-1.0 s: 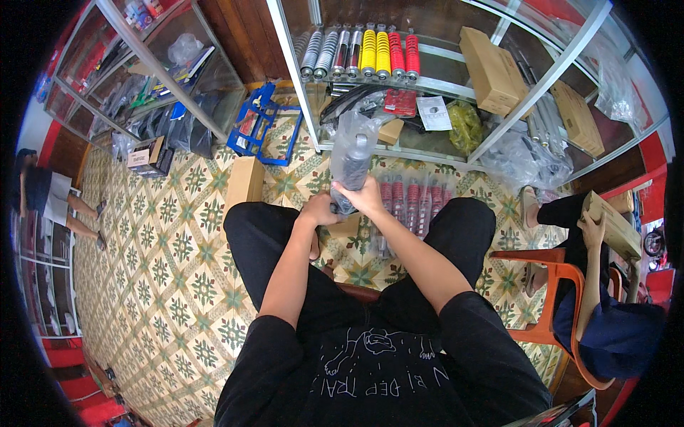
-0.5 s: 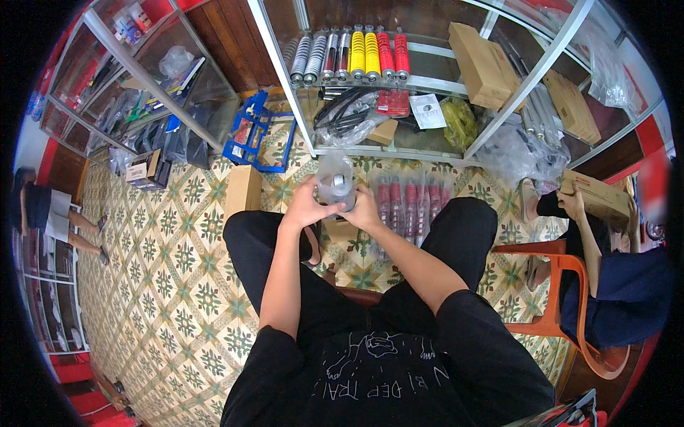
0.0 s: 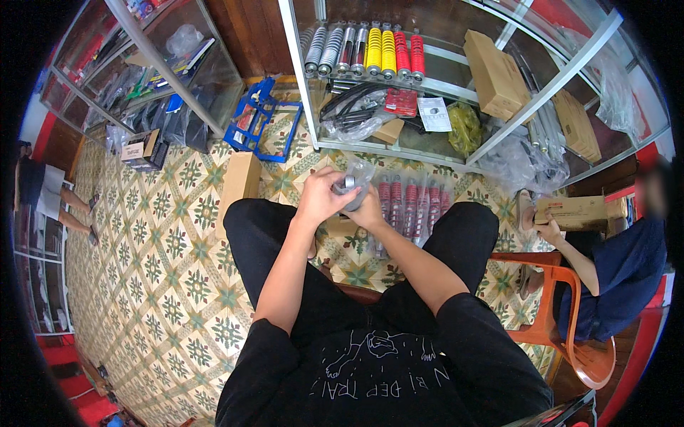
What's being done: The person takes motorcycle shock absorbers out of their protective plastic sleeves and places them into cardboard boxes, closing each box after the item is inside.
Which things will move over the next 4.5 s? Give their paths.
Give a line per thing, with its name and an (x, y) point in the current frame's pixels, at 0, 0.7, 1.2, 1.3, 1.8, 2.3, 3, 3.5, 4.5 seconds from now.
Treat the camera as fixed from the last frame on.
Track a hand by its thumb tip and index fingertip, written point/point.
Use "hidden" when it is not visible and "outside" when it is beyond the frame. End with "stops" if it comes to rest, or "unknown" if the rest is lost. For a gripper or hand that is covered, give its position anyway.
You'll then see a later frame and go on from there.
black shock absorber in clear plastic sleeve: (349, 192) (351, 197) (352, 200) (352, 202) (349, 208) (344, 206) (342, 214) stops
left hand: (355, 191)/(348, 177) (354, 203)/(353, 192) (349, 209)/(349, 199) (350, 209)/(349, 200) (347, 213)/(344, 206) (344, 212)/(340, 206) (339, 203)/(340, 199) (344, 205)/(341, 199) (341, 209)/(324, 201)
right hand: (339, 208)/(348, 187) (354, 217)/(350, 196) (359, 206)/(355, 193) (361, 206)/(356, 195) (358, 205)/(355, 203) (356, 204)/(355, 205) (351, 206)/(352, 204) (349, 206)/(345, 202) (344, 202)/(351, 198)

